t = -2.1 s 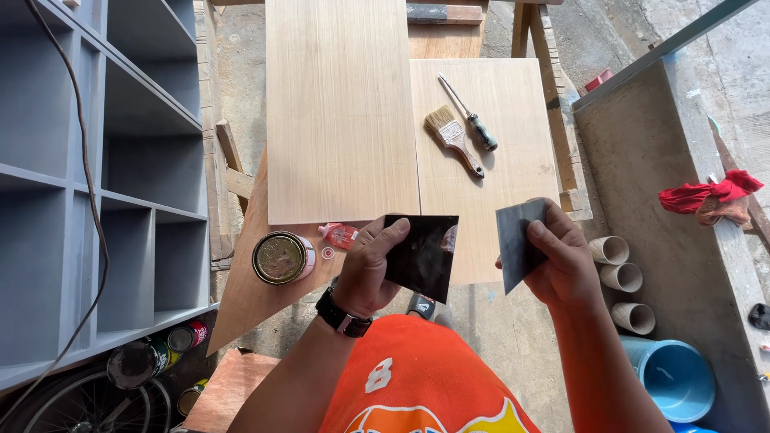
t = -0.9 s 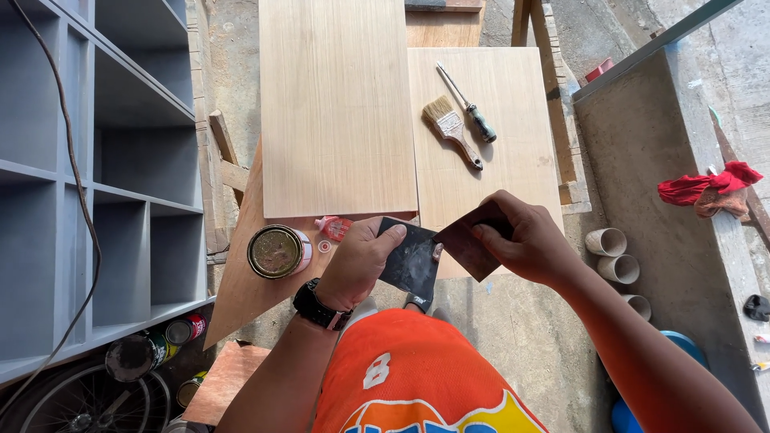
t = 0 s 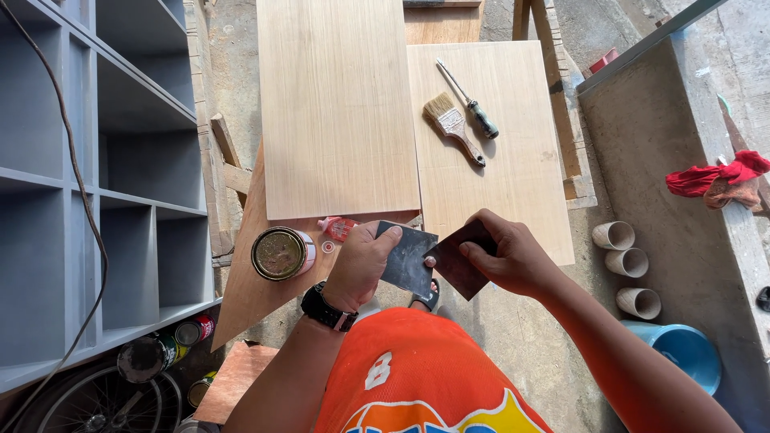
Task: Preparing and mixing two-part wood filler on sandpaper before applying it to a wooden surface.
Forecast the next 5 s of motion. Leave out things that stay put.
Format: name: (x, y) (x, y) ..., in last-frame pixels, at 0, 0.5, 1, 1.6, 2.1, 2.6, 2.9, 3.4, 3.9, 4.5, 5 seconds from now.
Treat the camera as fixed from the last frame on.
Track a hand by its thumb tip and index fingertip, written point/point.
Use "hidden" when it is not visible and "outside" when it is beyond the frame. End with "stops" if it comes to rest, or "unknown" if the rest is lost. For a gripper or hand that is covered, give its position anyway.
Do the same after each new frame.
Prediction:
dark metal scraper blade: (404, 257) (394, 232) (406, 231) (414, 246) (394, 261) (389, 264) (388, 258) (382, 263) (395, 259) (403, 262) (413, 256)
shiny metal scraper blade: (464, 257) (479, 229) (453, 236) (461, 229) (480, 242) (460, 261) (422, 267) (433, 261) (448, 262) (456, 264) (463, 259)
left hand: (396, 232)/(403, 236) (373, 216)/(381, 216) (383, 213)/(392, 213) (384, 222)/(394, 210) (393, 240)/(399, 235) (392, 243)/(397, 239) (376, 238)/(376, 234) (375, 240)/(371, 246) (389, 237)/(389, 238) (401, 241)/(405, 243) (417, 233)/(416, 232)
right hand: (466, 245)/(461, 238) (482, 221)/(486, 214) (458, 272)/(439, 250) (476, 240)/(448, 217) (481, 231)/(477, 218) (459, 251)/(459, 246) (437, 274)/(420, 274) (459, 280)/(411, 272) (465, 284)/(425, 277) (467, 288)/(432, 279) (478, 277)/(433, 270)

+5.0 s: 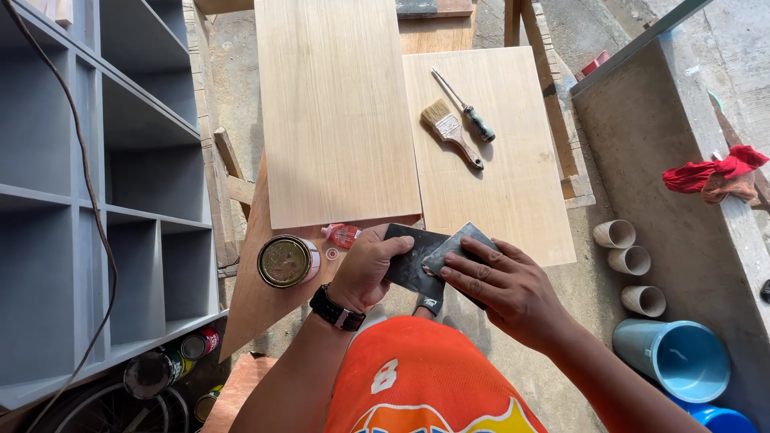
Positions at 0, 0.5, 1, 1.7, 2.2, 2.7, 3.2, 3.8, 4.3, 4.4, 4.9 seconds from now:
dark metal scraper blade: (415, 260) (439, 230) (441, 239) (435, 246) (433, 245) (432, 245) (429, 244) (434, 233) (439, 235) (438, 236) (427, 242)
shiny metal scraper blade: (464, 260) (498, 238) (505, 239) (491, 249) (489, 248) (493, 240) (480, 246) (496, 234) (505, 236) (503, 232) (469, 228)
left hand: (418, 238)/(418, 237) (436, 208)/(435, 208) (443, 217)/(441, 219) (438, 223)/(437, 222) (435, 225)/(435, 224) (435, 222)/(435, 221) (433, 222)/(433, 220) (426, 213)/(437, 214) (432, 223)/(447, 211) (431, 224)/(446, 212) (424, 218)/(437, 223)
right hand: (480, 278)/(436, 272) (516, 258)/(472, 254) (514, 258)/(480, 254) (508, 267)/(466, 264) (509, 267)/(464, 265) (511, 263)/(470, 258) (501, 268)/(456, 269) (510, 262)/(467, 255) (512, 230)/(505, 226) (509, 225)/(500, 222) (476, 217)/(472, 216)

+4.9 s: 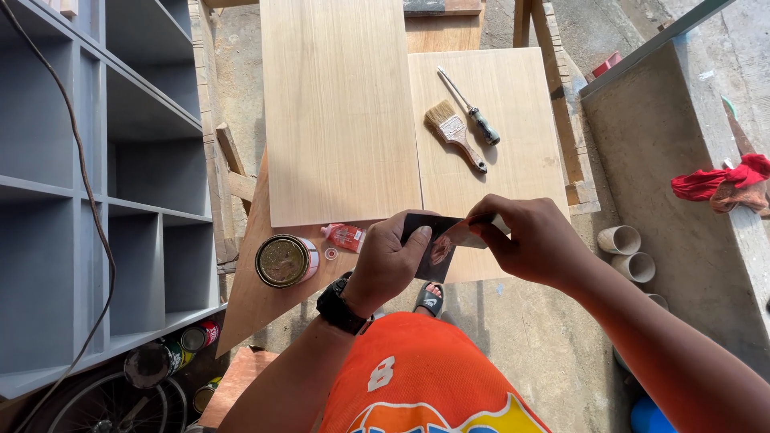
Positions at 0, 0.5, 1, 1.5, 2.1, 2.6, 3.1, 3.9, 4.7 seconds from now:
dark metal scraper blade: (427, 247) (424, 251) (429, 244) (419, 213) (451, 230) (447, 248) (428, 236) (439, 252) (422, 224)
shiny metal scraper blade: (470, 233) (457, 243) (463, 254) (480, 254) (498, 238) (538, 231) (536, 223) (505, 227) (477, 268)
left hand: (425, 222)/(438, 227) (421, 230)/(431, 238) (424, 222)/(433, 228) (404, 202)/(404, 201) (440, 212)/(449, 200) (436, 225)/(444, 215) (424, 211)/(433, 212) (438, 231)/(445, 234) (406, 211)/(412, 208)
right hand: (479, 222)/(474, 222) (465, 234)/(462, 238) (471, 249)/(462, 245) (490, 284)/(479, 270) (502, 269)/(494, 246) (548, 223)/(543, 209) (548, 217)/(549, 203) (521, 228)/(511, 217) (492, 309)/(472, 278)

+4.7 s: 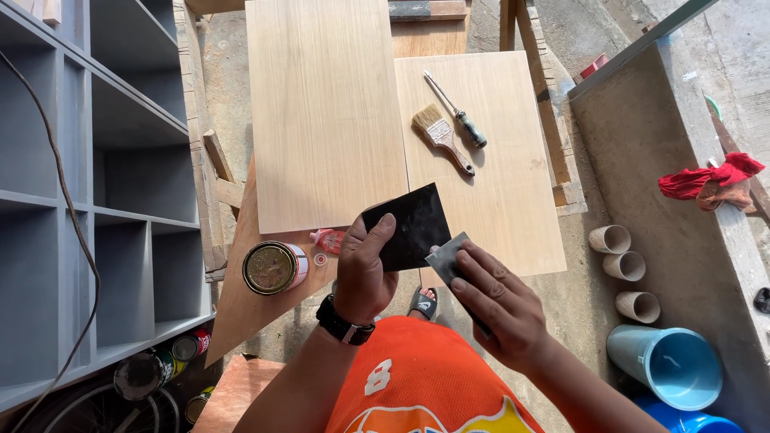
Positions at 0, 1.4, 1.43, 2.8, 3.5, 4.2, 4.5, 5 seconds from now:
dark metal scraper blade: (407, 229) (428, 255) (425, 254) (412, 268) (386, 232) (411, 240) (407, 243) (406, 258)
shiny metal scraper blade: (460, 272) (493, 224) (501, 225) (470, 257) (482, 252) (462, 252) (473, 213) (485, 247)
left hand: (391, 216)/(396, 213) (415, 239)/(420, 230) (413, 240)/(418, 232) (413, 251)/(415, 244) (377, 220)/(376, 213) (400, 228)/(401, 214) (399, 230)/(397, 219) (403, 242)/(407, 237)
right hand: (475, 313)/(455, 282) (502, 235)/(495, 213) (509, 231)/(504, 212) (472, 247)/(469, 244) (487, 244)/(482, 236) (468, 279)/(454, 260) (493, 235)/(479, 213) (486, 238)/(481, 228)

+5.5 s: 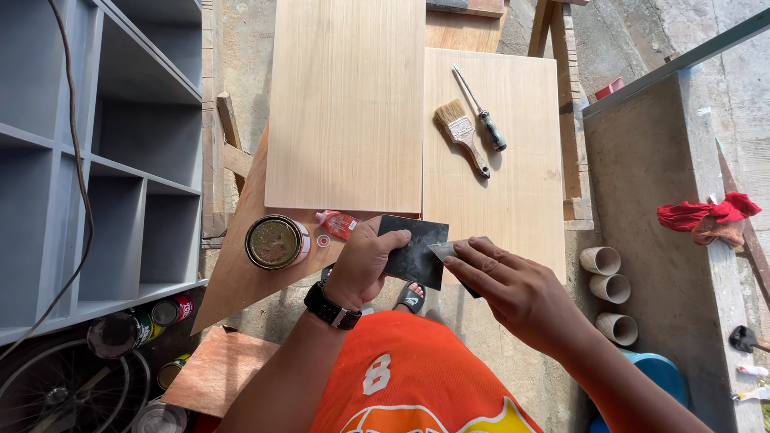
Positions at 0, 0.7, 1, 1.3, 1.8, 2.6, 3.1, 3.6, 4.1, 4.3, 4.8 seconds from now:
dark metal scraper blade: (411, 251) (407, 260) (409, 256) (416, 251) (421, 254) (379, 251) (411, 298) (449, 300) (443, 294) stops
shiny metal scraper blade: (460, 260) (466, 257) (471, 254) (482, 254) (489, 264) (505, 224) (450, 227) (449, 220) (454, 222) (459, 223) (452, 226)
left hand: (410, 230)/(409, 227) (408, 241)/(406, 240) (404, 240)/(402, 240) (411, 235)/(410, 233) (415, 239)/(415, 237) (370, 243)/(367, 239) (402, 289)/(392, 288) (434, 299)/(414, 300) (428, 288)/(422, 293) (427, 287)/(421, 294) (426, 288)/(421, 299)
right hand: (479, 273)/(446, 262) (475, 271)/(436, 265) (485, 265)/(445, 264) (496, 265)/(457, 263) (508, 274)/(468, 275) (511, 222)/(498, 205) (464, 225)/(443, 228) (462, 221)/(437, 232) (473, 223)/(445, 235) (478, 224)/(450, 237) (463, 215)/(443, 236)

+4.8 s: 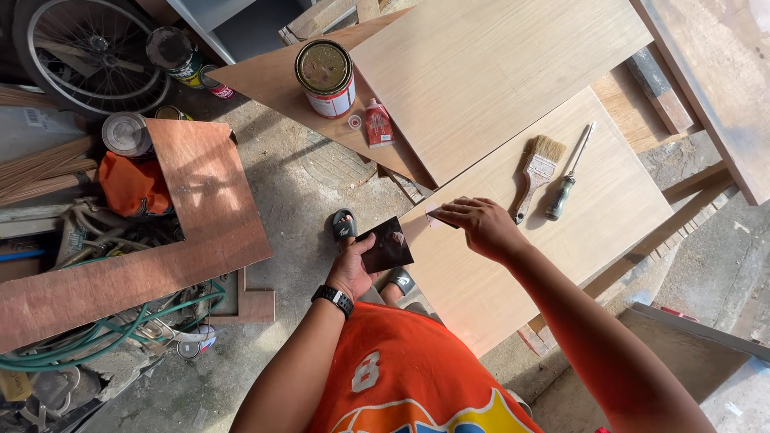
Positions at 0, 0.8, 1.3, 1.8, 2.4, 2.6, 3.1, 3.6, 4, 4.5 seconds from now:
shiny metal scraper blade: (448, 216) (467, 230) (458, 226) (465, 245) (441, 223) (438, 237) (472, 220) (438, 212) (471, 247) (484, 239)
right hand: (464, 218)/(433, 216) (484, 247)/(451, 242) (470, 242)/(442, 218) (474, 260)/(448, 242) (437, 245)/(428, 213) (438, 260)/(421, 230) (497, 229)/(463, 216) (446, 221)/(421, 219) (490, 249)/(457, 246) (492, 256)/(497, 224)

